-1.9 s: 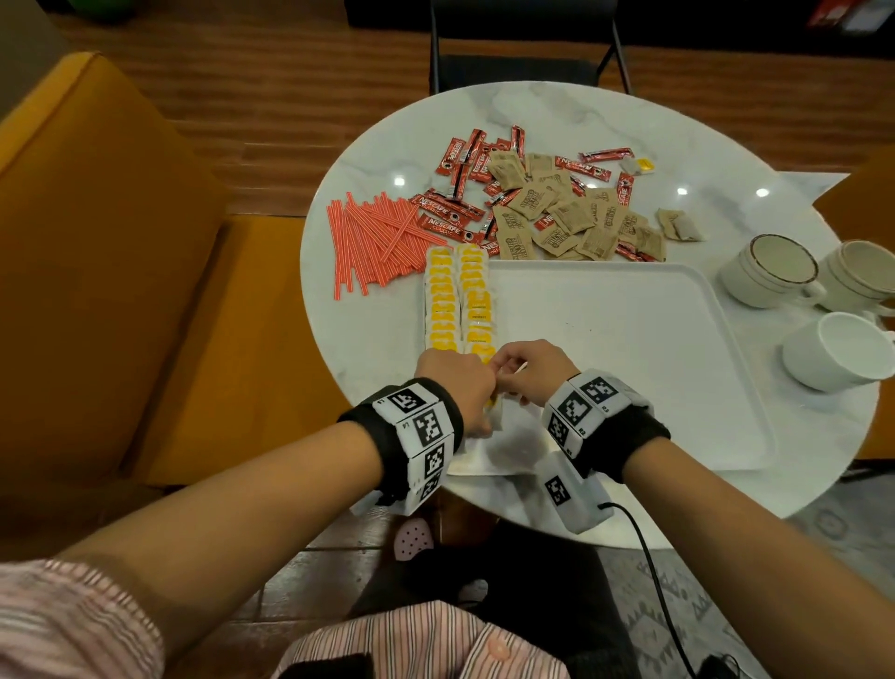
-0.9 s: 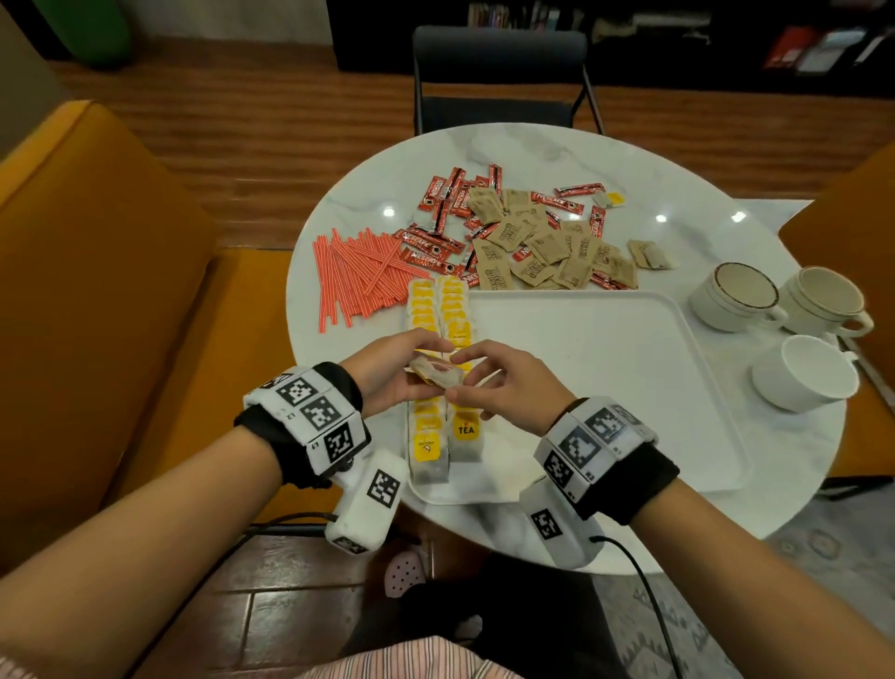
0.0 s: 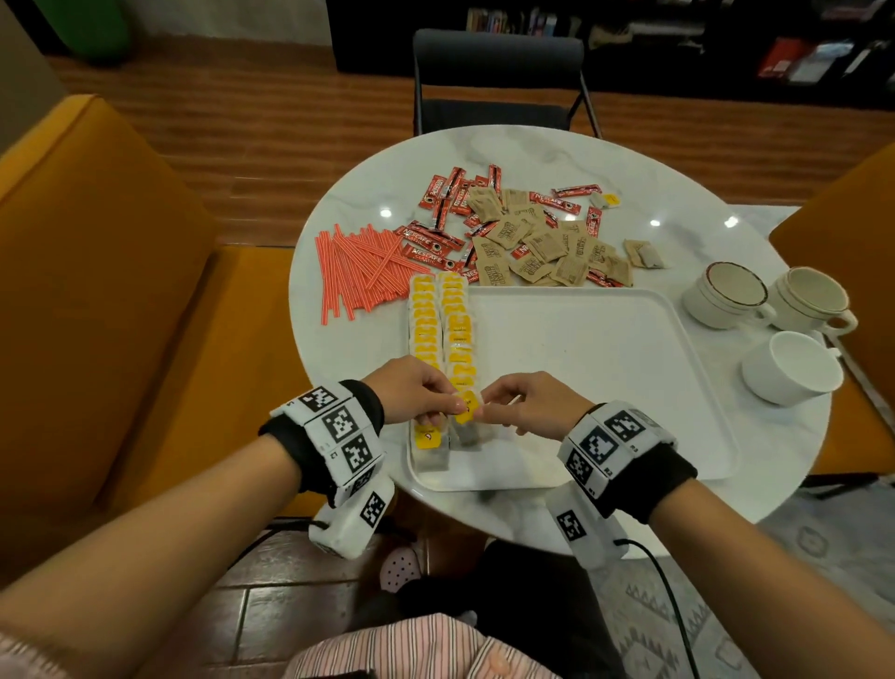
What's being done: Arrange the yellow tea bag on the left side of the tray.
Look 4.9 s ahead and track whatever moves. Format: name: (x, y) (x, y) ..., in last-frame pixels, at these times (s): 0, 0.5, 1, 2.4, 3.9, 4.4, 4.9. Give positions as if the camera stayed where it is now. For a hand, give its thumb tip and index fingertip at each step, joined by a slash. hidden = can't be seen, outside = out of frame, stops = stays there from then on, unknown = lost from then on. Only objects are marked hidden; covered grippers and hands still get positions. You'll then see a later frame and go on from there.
yellow-tagged tea bag: (466, 409) (466, 447) (468, 437) hidden hidden hidden hidden
yellow-tagged tea bag: (606, 200) (606, 200) (606, 200) (606, 200) (607, 198) (604, 199) (580, 179)
yellow-tagged tea bag: (650, 255) (650, 255) (650, 255) hidden (564, 168) (550, 173) (530, 156)
left hand: (464, 404)/(459, 408) (464, 420)/(460, 420) (482, 461)/(460, 419) (580, 228)/(575, 229) (562, 192)/(562, 199) (541, 197)/(543, 194) (546, 179)/(542, 181)
right hand: (469, 411)/(475, 404) (470, 442)/(479, 435) (470, 423)/(481, 421) (657, 242)/(656, 237) (608, 194)/(624, 199) (589, 204)/(611, 216) (568, 204)/(583, 171)

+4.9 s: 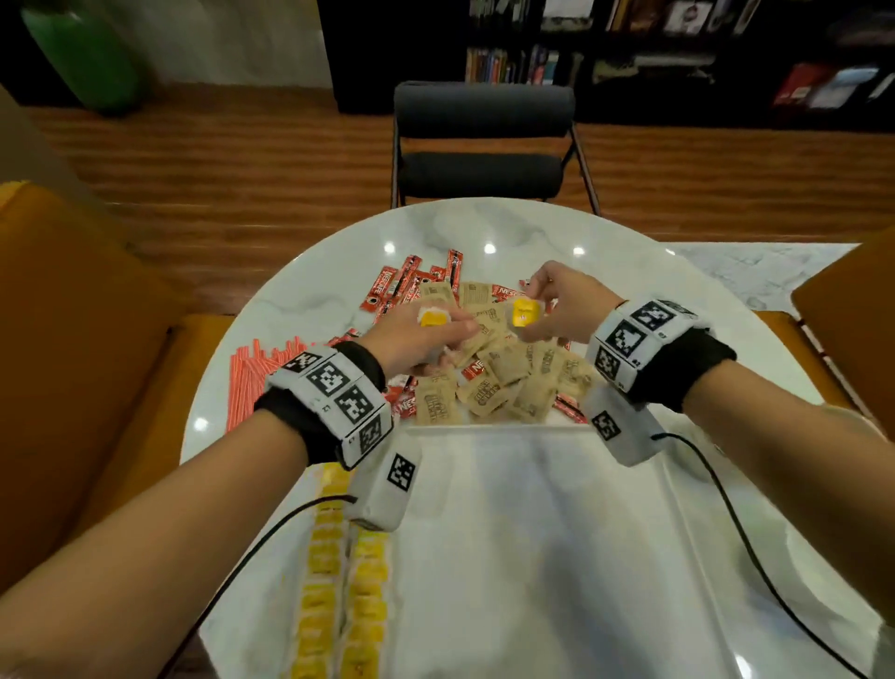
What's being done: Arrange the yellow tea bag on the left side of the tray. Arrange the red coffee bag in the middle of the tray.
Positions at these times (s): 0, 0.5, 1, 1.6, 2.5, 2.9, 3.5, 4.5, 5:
yellow-tagged tea bag: (524, 312) (363, 502) (339, 672) outside stops
yellow-tagged tea bag: (434, 319) (305, 503) (277, 664) (288, 672) outside outside outside outside outside
left hand: (475, 322)/(476, 315) (362, 513)/(349, 500) (337, 673)/outside outside outside/(326, 675) outside outside (325, 597)/(293, 590) (433, 409)/(421, 364)
right hand: (513, 340)/(529, 302) (348, 539)/(363, 487) (341, 666)/(346, 661) outside/(363, 670) outside/(318, 654) outside/(325, 664) outside/(301, 655) (380, 555)/(396, 525) (530, 416)/(559, 355)

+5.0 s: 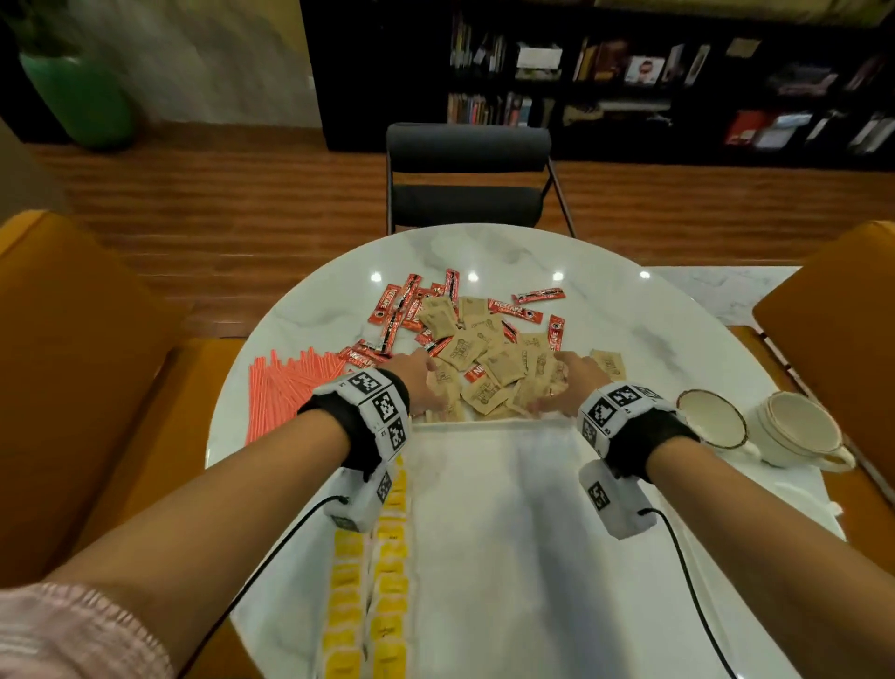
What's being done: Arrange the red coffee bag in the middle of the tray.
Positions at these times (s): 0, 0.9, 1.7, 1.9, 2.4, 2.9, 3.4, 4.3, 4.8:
bunch of red coffee sticks: (396, 302) (401, 298) (426, 290) (423, 289) (415, 288) (421, 255) (436, 307) (372, 421) (385, 410)
small bunch of red coffee sticks: hidden (517, 305) (529, 307) (525, 307) (510, 307) (514, 265) (465, 350) hidden hidden
red Nescafe coffee stick: hidden hidden hidden hidden hidden hidden hidden (416, 426) (453, 413)
left hand: (445, 404)/(431, 365) (415, 331)/(369, 295) (426, 306)/(404, 303) unknown
right hand: (531, 407)/(553, 355) (513, 327)/(520, 316) (543, 319)/(548, 291) (540, 323)/(540, 290) (516, 328)/(526, 311) (510, 281)/(515, 282) (432, 337)/(432, 347) (453, 416)/(457, 425) (472, 405)/(467, 375)

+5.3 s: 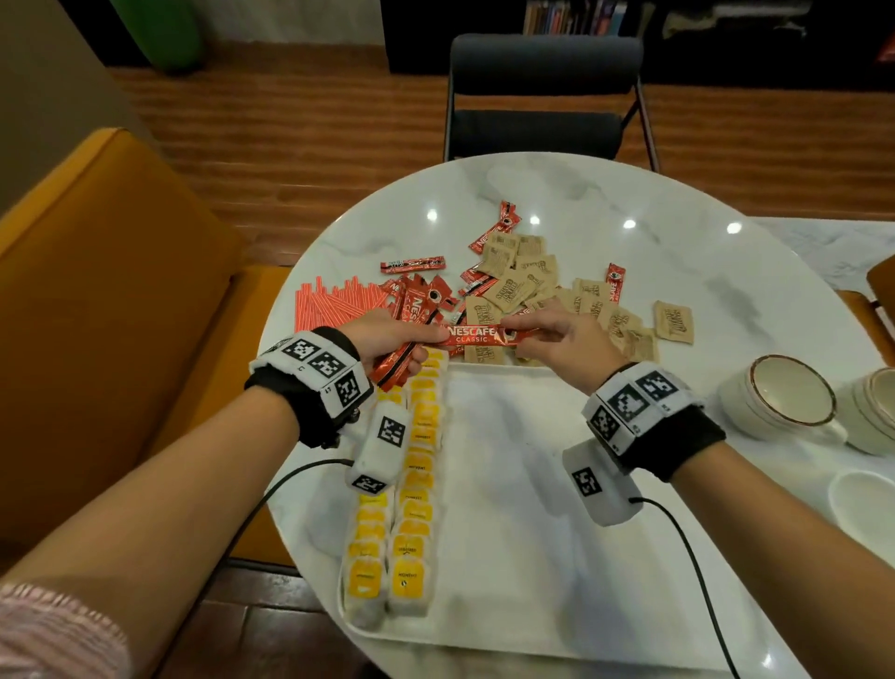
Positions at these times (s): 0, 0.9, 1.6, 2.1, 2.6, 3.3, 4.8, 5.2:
bunch of red coffee sticks: (406, 336) (385, 346) (420, 361) (457, 347) (431, 347) (427, 340) stops
red Nescafe coffee stick: (482, 335) (487, 379) stops
red Nescafe coffee stick: hidden hidden (408, 379) (474, 365) (485, 353) (481, 366) (486, 405) (481, 398)
left hand: (450, 339)/(443, 345) (415, 342)/(410, 344) (454, 356)/(450, 368) (494, 335)/(492, 370) (465, 348)/(466, 364) (459, 357)/(448, 353) (462, 349)/(435, 361) (460, 352)/(428, 373)
right hand: (513, 344)/(499, 314) (508, 385)/(523, 380) (477, 352)/(485, 342) (510, 357)/(511, 346) (525, 358)/(527, 342) (502, 379)/(505, 372) (523, 411)/(526, 400) (511, 400)/(520, 392)

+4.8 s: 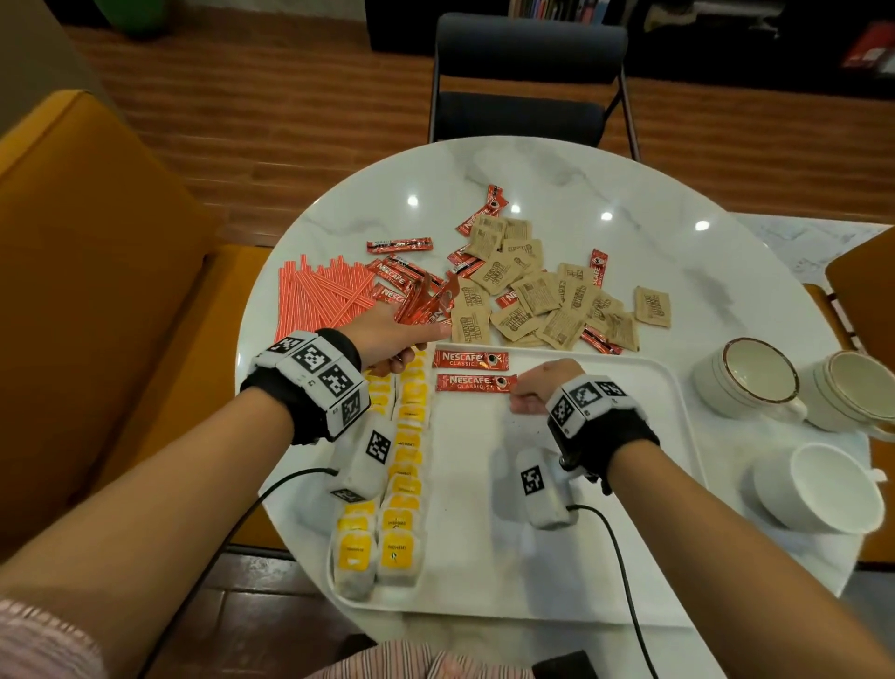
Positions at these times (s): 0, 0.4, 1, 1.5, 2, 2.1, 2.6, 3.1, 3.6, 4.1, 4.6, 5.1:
bunch of red coffee sticks: (424, 309) (420, 314) (416, 344) (440, 359) (415, 342) (407, 335) (399, 340) (417, 355) (412, 392) (424, 369) (445, 353) (471, 368)
red Nescafe coffee stick: hidden hidden hidden (474, 365) (498, 384) (491, 398) (471, 398) (473, 399) (478, 406) stops
red Nescafe coffee stick: hidden hidden hidden hidden hidden hidden hidden hidden (457, 402) (484, 412) (508, 405) (479, 418)
left hand: (452, 328)/(424, 340) (450, 330)/(418, 351) (453, 350)/(428, 372) (483, 369)/(467, 394) (445, 340)/(424, 363) (437, 337)/(419, 356) (427, 335)/(412, 352) (437, 370)/(428, 395) (451, 396)/(440, 417) (459, 403)/(442, 406) (478, 372)/(456, 386) (490, 397)/(474, 399)
right hand: (509, 391)/(512, 379) (498, 380)/(506, 372) (495, 369)/(519, 377) (496, 350)/(499, 348) (526, 387)/(528, 392) (522, 400)/(528, 403) (493, 404)/(507, 403) (494, 392)/(517, 403) (498, 380)/(496, 375) (506, 405)/(511, 399) (518, 414)/(526, 416) (497, 389)/(498, 370)

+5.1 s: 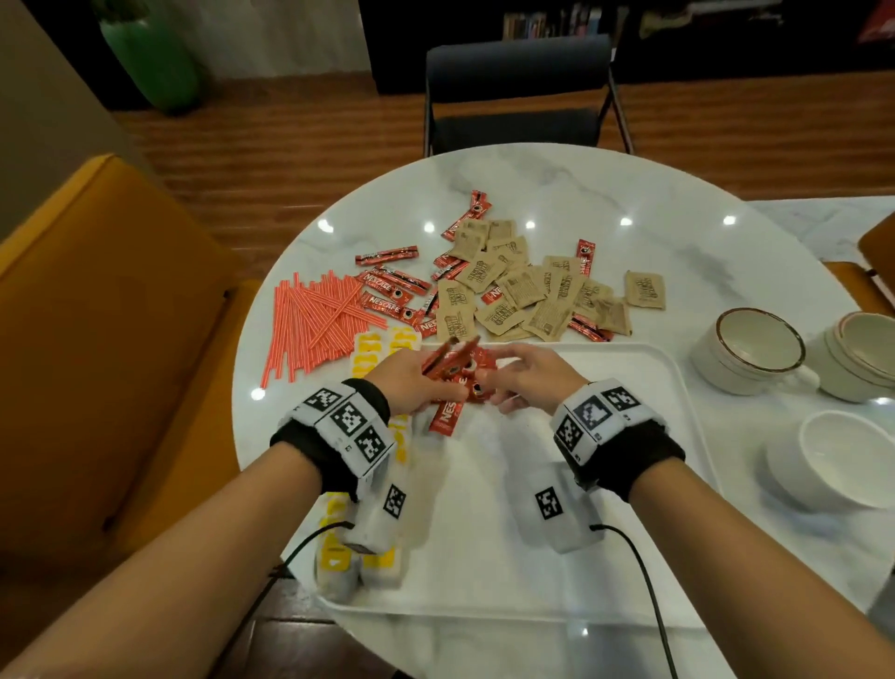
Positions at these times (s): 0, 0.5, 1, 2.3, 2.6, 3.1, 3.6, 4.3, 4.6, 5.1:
bunch of red coffee sticks: (447, 360) (437, 354) (406, 354) (429, 363) (436, 364) (430, 378) (430, 364) (467, 408) stops
red Nescafe coffee stick: hidden hidden hidden hidden (458, 390) (476, 407) (478, 429) stops
left hand: (470, 387)/(452, 390) (458, 369)/(447, 375) (436, 370)/(415, 381) (443, 386)/(441, 400) (462, 385)/(455, 396) (447, 398)/(431, 406) (445, 374)/(434, 385) (461, 436)/(453, 408) (459, 429)/(452, 399) (457, 429)/(447, 397)
right hand: (474, 378)/(478, 361) (510, 413)/(519, 414) (499, 419)/(502, 407) (474, 388)/(484, 381) (470, 396)/(475, 390) (505, 409)/(509, 400) (522, 438)/(522, 431) (504, 435)/(507, 426) (495, 431)/(506, 419) (504, 432)/(504, 419)

